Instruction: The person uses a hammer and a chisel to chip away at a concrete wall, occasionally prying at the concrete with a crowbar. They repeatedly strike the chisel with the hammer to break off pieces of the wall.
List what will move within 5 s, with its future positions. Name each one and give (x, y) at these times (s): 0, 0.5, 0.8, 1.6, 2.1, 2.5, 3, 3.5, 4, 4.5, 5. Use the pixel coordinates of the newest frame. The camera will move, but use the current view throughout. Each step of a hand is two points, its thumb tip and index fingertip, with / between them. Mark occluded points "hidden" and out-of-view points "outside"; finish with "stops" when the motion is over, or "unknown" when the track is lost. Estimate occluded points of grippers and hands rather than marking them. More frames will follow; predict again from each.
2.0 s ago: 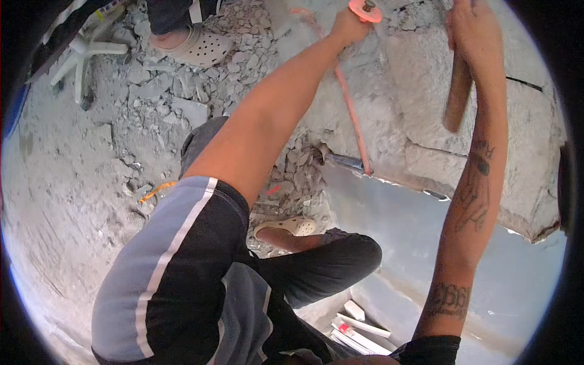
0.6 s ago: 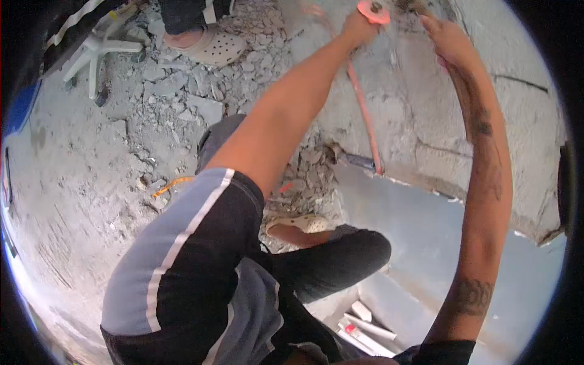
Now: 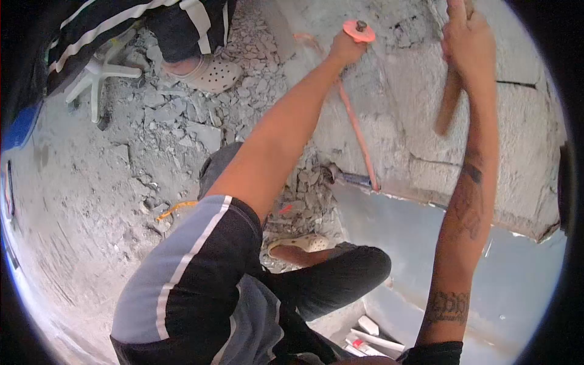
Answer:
chisel with orange hand guard: (359, 33) (303, 40) (317, 49) (345, 168) (346, 152) (359, 152) (362, 150) (361, 145) (364, 149) (360, 143) (354, 141)
claw hammer with wooden handle: (456, 55) (417, 144) (383, 207) (398, 215) (397, 218) (337, 210) (344, 199) (368, 235) (346, 200) (375, 237) (361, 214)
left hand: (368, 39)/(363, 33) (319, 31)/(316, 34) (332, 55)/(326, 54) (340, 172)/(349, 163) (339, 152)/(346, 147) (352, 157)/(360, 152) (358, 157)/(364, 151) (354, 148)/(362, 142) (360, 158)/(367, 152) (353, 148)/(360, 141) (350, 141)/(353, 134)
right hand: (432, 11)/(440, 31) (417, 125)/(411, 142) (387, 194)/(376, 200) (404, 206)/(393, 210) (409, 210)/(387, 209) (353, 214)/(328, 199) (354, 195)/(332, 197) (365, 232)/(345, 215) (355, 197)/(332, 203) (377, 247)/(357, 222) (381, 220)/(353, 207)

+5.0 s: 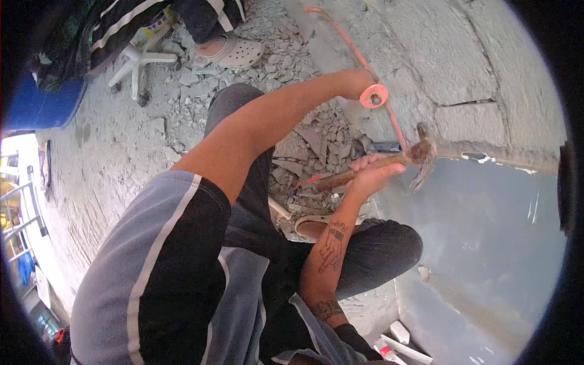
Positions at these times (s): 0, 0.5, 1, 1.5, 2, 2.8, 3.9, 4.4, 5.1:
chisel with orange hand guard: (373, 96) (371, 97) (372, 94) (375, 89) (374, 88) (371, 81) (372, 108) (375, 92) (370, 78)
claw hammer with wooden handle: (383, 164) (362, 156) (374, 160) (381, 157) (369, 148) (358, 126) (377, 155) (357, 146) (365, 141)
left hand: (369, 96)/(371, 89) (364, 100)/(376, 93) (365, 95)/(377, 89) (370, 92)/(376, 85) (369, 92)/(375, 82) (369, 90)/(376, 79) (365, 110)/(376, 101) (375, 109)/(384, 100) (375, 94)/(379, 79)
right hand: (406, 170)/(374, 158) (379, 164)/(349, 150) (377, 164)/(354, 152) (398, 165)/(370, 151) (383, 155)/(358, 143) (355, 120)/(349, 127) (394, 164)/(368, 147) (368, 135)/(343, 145) (375, 127)/(355, 135)

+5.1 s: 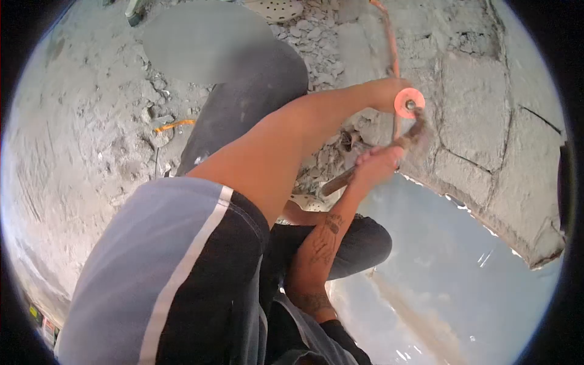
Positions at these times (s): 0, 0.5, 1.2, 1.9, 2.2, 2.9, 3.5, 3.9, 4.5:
chisel with orange hand guard: (409, 102) (405, 109) (402, 110) (440, 44) (416, 76) (455, 75) (453, 84) (454, 89) (457, 92)
claw hammer with wooden handle: (383, 155) (383, 149) (385, 167) (380, 152) (376, 157) (378, 158) (456, 213) (496, 203) (482, 154)
left hand: (407, 118)/(416, 107) (403, 123)/(411, 111) (399, 115)/(408, 106) (446, 64)/(446, 60) (419, 80)/(426, 75) (456, 91)/(454, 87) (457, 97)/(456, 90) (453, 101)/(455, 96) (461, 104)/(464, 100)
right hand: (399, 149)/(374, 144) (388, 142)/(377, 143) (393, 154)/(377, 152) (383, 148)/(363, 147) (386, 151)/(364, 150) (388, 154)/(367, 150) (459, 211)/(453, 203) (501, 199)/(495, 190) (486, 149)/(482, 156)

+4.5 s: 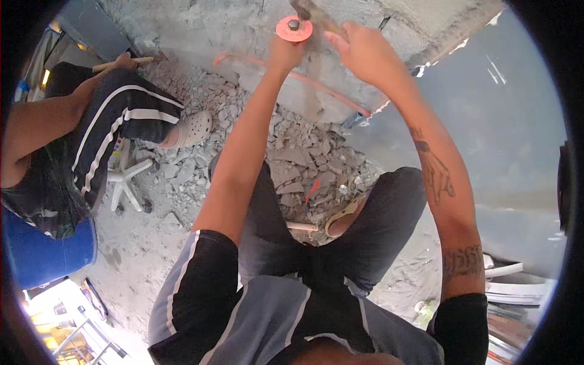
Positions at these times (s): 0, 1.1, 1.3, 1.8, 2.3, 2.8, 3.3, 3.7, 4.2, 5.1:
chisel with orange hand guard: (294, 30) (299, 30) (304, 33) (301, 34) (308, 35) (305, 35) (285, 29) (311, 47) (306, 44) (315, 37)
claw hammer with wooden handle: (339, 34) (375, 86) (340, 37) (393, 60) (348, 58) (351, 76) (418, 80) (451, 85) (421, 72) (360, 73)
left hand: (307, 29)/(304, 23) (312, 39)/(310, 33) (320, 33)/(318, 24) (313, 35)/(311, 32) (318, 33)/(318, 29) (318, 40)/(318, 35) (304, 31)/(300, 34) (319, 48)/(314, 45) (317, 48)/(311, 41) (327, 32)/(322, 29)
right hand: (328, 31)/(347, 31) outside (334, 37)/(340, 14) (401, 50)/(386, 84) (346, 48)/(354, 82) (342, 60)/(347, 94) (433, 71)/(397, 93) (467, 87)/(416, 98) (433, 81)/(394, 100) (363, 75)/(363, 107)

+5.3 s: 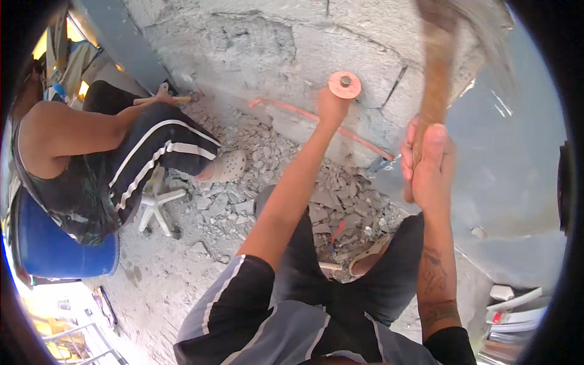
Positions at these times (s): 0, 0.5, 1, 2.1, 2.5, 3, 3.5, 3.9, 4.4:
chisel with orange hand guard: (344, 86) (341, 85) (346, 97) (339, 90) (339, 91) (338, 90) (338, 92) (332, 92) (330, 93)
claw hammer with wooden handle: (433, 96) (448, 85) (401, 123) (421, 107) (427, 120) (399, 116) (433, 125) (378, 121) (379, 128)
left hand: (348, 89)/(345, 85) (348, 91)/(346, 83) (350, 97)/(349, 86) (349, 93)/(335, 87) (349, 94)/(335, 91) (349, 91)/(332, 89) (344, 91)/(332, 90) (348, 85)/(331, 85) (348, 88)/(334, 85)
right hand: (435, 116)/(409, 146) (435, 123)/(410, 142) (407, 106)/(392, 130) (443, 77)/(396, 98) (429, 96)/(414, 127) (374, 107)/(387, 134) (405, 103)/(419, 127) (368, 128)/(384, 144) (366, 137)/(383, 155)

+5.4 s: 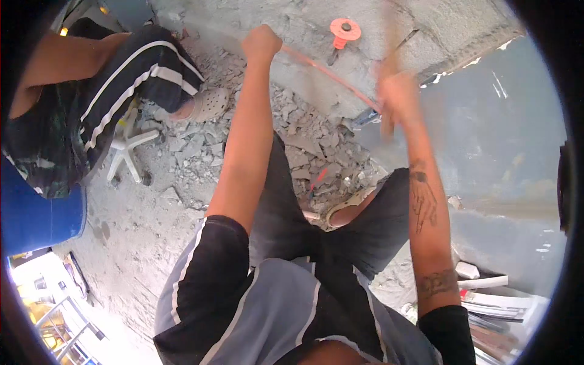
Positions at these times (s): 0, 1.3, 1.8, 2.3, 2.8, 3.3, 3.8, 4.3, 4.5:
chisel with orange hand guard: (341, 38) (341, 38) (361, 32) (369, 35) (367, 52) (369, 38) (363, 53) (406, 51) (381, 41)
claw hammer with wooden handle: (390, 64) (369, 71) (417, 112) (435, 125) (422, 120) (418, 118) (422, 115) (423, 121) (421, 121)
left hand: (277, 39)/(268, 38) (273, 36)/(266, 34) (369, 33)/(342, 15) (361, 33)/(339, 18) (355, 36)/(347, 37) (351, 27)/(341, 31) (349, 56)/(338, 49) (379, 39)/(367, 32) (357, 28)/(343, 23)
right hand: (376, 65)/(384, 80) (358, 86)/(368, 100) (401, 122)/(403, 130) (419, 133)/(417, 146) (405, 131)/(404, 141) (402, 131)/(402, 141) (406, 127)/(406, 140) (409, 136)/(407, 148) (407, 135)/(405, 147)

